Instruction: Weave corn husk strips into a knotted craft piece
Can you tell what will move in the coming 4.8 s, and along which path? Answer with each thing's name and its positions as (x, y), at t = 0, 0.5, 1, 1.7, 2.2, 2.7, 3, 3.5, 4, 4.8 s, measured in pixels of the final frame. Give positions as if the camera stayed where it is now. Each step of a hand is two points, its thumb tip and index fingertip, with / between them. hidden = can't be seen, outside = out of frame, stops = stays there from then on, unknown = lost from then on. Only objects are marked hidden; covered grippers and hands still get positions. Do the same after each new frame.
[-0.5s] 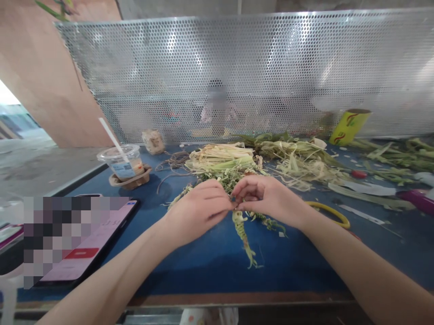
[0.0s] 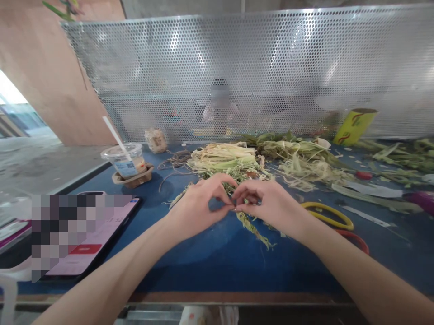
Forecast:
woven green corn husk craft piece: (247, 223) (247, 215) (246, 212) (242, 210) (244, 228) (239, 229) (235, 222) (240, 228) (243, 217) (247, 206)
left hand: (229, 205)/(236, 190) (227, 201)/(228, 160) (226, 196)/(217, 154) (232, 198)/(225, 166) (238, 208)/(240, 174) (235, 211)/(235, 172) (231, 205)/(228, 168) (234, 206)/(237, 178) (230, 198)/(231, 170) (235, 196)/(235, 181)
right hand: (238, 208)/(235, 203) (239, 200)/(230, 197) (238, 195)/(233, 195) (236, 193)/(235, 196) (238, 202)/(239, 202) (242, 209)/(242, 212) (241, 209)/(240, 211) (239, 205)/(244, 209) (245, 194)/(235, 189) (239, 190)/(235, 188)

